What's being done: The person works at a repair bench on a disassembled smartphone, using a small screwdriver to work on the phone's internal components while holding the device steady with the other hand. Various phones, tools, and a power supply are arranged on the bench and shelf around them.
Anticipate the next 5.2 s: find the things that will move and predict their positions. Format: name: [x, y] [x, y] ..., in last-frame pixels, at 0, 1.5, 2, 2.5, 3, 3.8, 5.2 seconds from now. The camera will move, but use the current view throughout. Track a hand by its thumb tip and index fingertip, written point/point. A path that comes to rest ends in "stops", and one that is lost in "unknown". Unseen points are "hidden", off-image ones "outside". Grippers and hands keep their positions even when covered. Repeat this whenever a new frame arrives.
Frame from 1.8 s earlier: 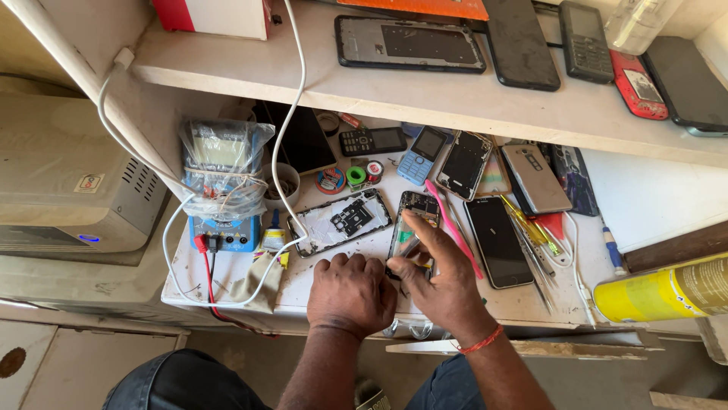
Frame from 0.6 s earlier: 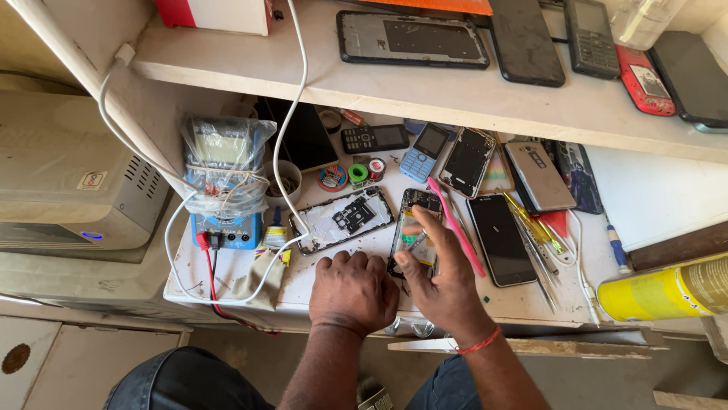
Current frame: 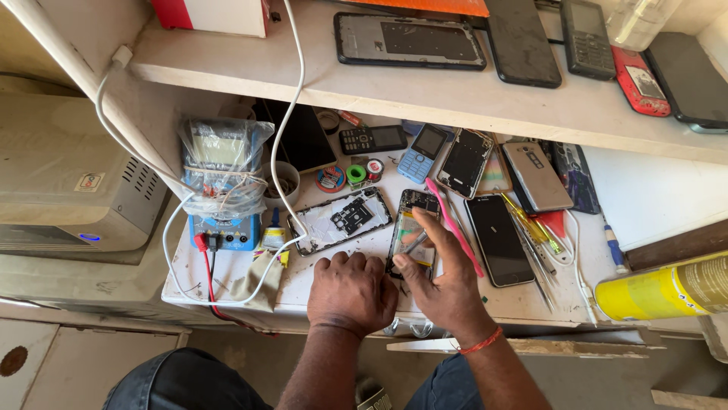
small silver screwdriver: [412, 245] [435, 238] [420, 237] [420, 237] [420, 239] [413, 239] [409, 239]
left hand: [385, 283]/[371, 280] [386, 277]/[372, 272] [386, 281]/[384, 272] [386, 277]/[380, 271] [385, 275]/[376, 269] stops
right hand: [403, 255]/[419, 211] [422, 248]/[450, 207] [408, 245]/[432, 205] [408, 247]/[430, 208] [409, 247]/[432, 209] [400, 248]/[412, 208] [400, 250]/[408, 211]

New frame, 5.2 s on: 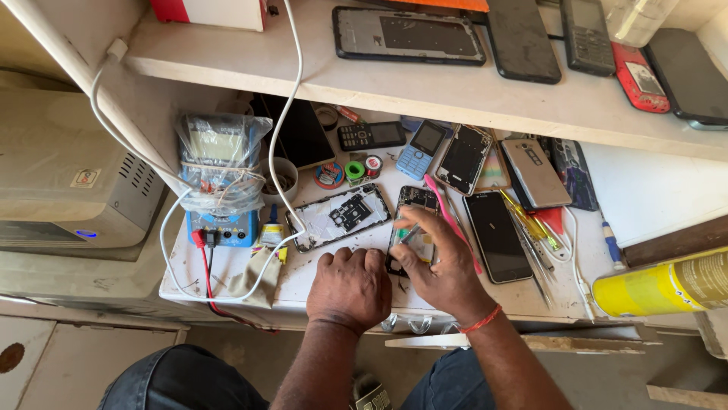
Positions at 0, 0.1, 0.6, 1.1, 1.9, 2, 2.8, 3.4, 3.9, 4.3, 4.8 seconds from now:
right hand: [398, 247]/[407, 208] [400, 242]/[411, 205] [400, 239]/[412, 197] [402, 238]/[414, 193] [407, 234]/[416, 193] [406, 235]/[417, 193] [405, 237]/[417, 193] [402, 239]/[419, 195] [405, 239]/[421, 196] [406, 239]/[424, 197] [409, 242]/[430, 200]

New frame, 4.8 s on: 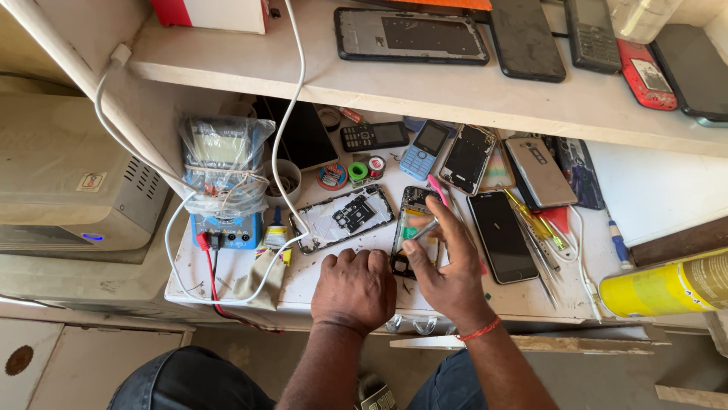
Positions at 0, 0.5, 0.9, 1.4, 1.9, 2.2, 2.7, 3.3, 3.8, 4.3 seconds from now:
small silver screwdriver: [420, 233] [422, 231] [425, 233] [482, 238] [397, 251] [389, 252] [401, 247] [410, 248] [416, 266] [463, 248]
left hand: [385, 274]/[377, 267] [383, 275]/[375, 268] [382, 274]/[374, 270] [381, 274]/[373, 268] [382, 273]/[373, 268] [382, 272]/[374, 268] [378, 269]/[376, 259] [388, 272]/[382, 260] [407, 280]/[374, 273] [393, 272]/[369, 272]
right hand: [413, 242]/[433, 200] [408, 243]/[433, 197] [412, 242]/[439, 198] [463, 244]/[492, 211] [404, 261]/[395, 251] [402, 254]/[396, 245] [392, 258]/[390, 258] [402, 268]/[399, 268] [411, 279]/[419, 282] [455, 256]/[465, 254]

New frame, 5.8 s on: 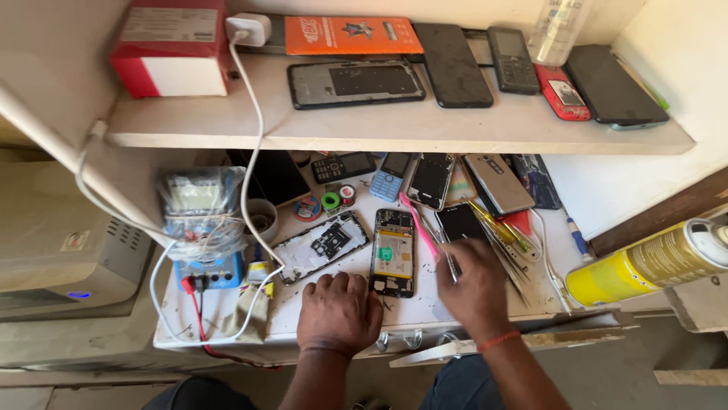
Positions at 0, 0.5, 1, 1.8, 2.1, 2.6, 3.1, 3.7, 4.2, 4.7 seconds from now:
small silver screwdriver: [452, 265] [413, 282] [407, 282] [412, 283] [494, 285] [489, 280] [441, 252] stops
thin flat metal pry tool: [431, 230] [431, 230] [431, 230] [431, 230] [431, 230] [431, 230] [431, 230] [426, 214] [451, 198] [442, 243]
left hand: [372, 296]/[358, 291] [371, 284]/[359, 265] [362, 284]/[355, 265] [366, 286]/[363, 262] [367, 290]/[366, 267] [366, 292]/[355, 278] [370, 292]/[357, 282] [371, 291]/[359, 282] [370, 292]/[357, 283] [368, 294]/[369, 261]
right hand: [437, 262]/[440, 252] [407, 288]/[411, 264] [398, 287]/[404, 267] [403, 288]/[409, 268] [475, 265]/[477, 245] [467, 260]/[467, 250] [428, 225]/[429, 225] [431, 219]/[435, 221] [456, 192]/[455, 192] [431, 251]/[431, 239]

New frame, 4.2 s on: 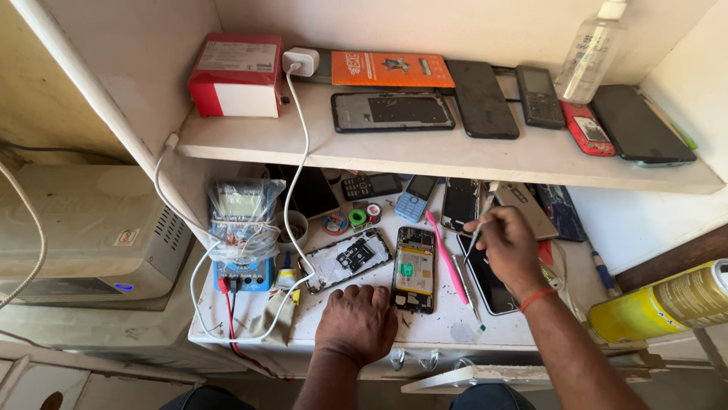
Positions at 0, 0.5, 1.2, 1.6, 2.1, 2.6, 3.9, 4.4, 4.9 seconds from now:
thin flat metal pry tool: [479, 225] [469, 267] [460, 269] [442, 277] [442, 259] [456, 264] [481, 286] [481, 285] [475, 283]
left hand: [390, 312]/[378, 303] [389, 314]/[391, 281] stops
right hand: [482, 219]/[481, 219] [454, 276]/[454, 265] [446, 276]/[446, 269] [434, 282]/[433, 277] [436, 267]/[436, 266] [457, 264]/[459, 259] [474, 286]/[479, 283] [471, 285]/[476, 282] [468, 282]/[472, 278]

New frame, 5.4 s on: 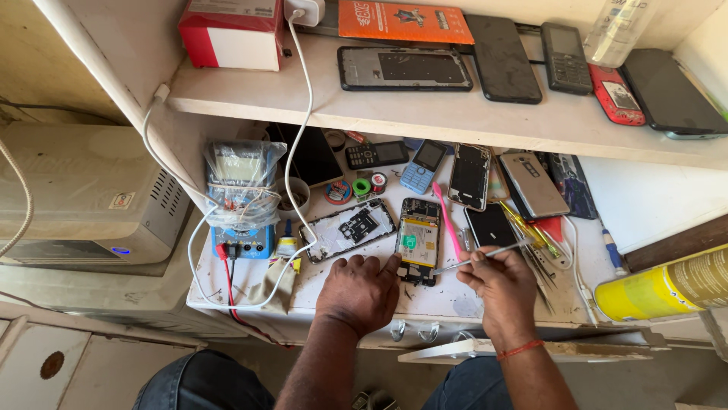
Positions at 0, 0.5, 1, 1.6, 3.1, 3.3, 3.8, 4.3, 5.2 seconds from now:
small silver screwdriver: [469, 244] [469, 244] [469, 244] [469, 244] [469, 244] [469, 244] [469, 244] [480, 234] [435, 243]
thin flat metal pry tool: [482, 256] [483, 262] [489, 268] [501, 277] [490, 245] [481, 252] [482, 246] stops
left hand: [393, 284]/[394, 256] [394, 284]/[394, 256] [394, 284]/[394, 255] [393, 283]/[391, 251] [391, 286]/[376, 284] stops
right hand: [476, 256]/[479, 252] [475, 262]/[479, 257] [482, 267]/[486, 263] [507, 274]/[510, 270] [480, 263]/[491, 244] [478, 266]/[488, 250] [470, 265]/[478, 270] [480, 253]/[489, 259] [425, 256]/[457, 213]

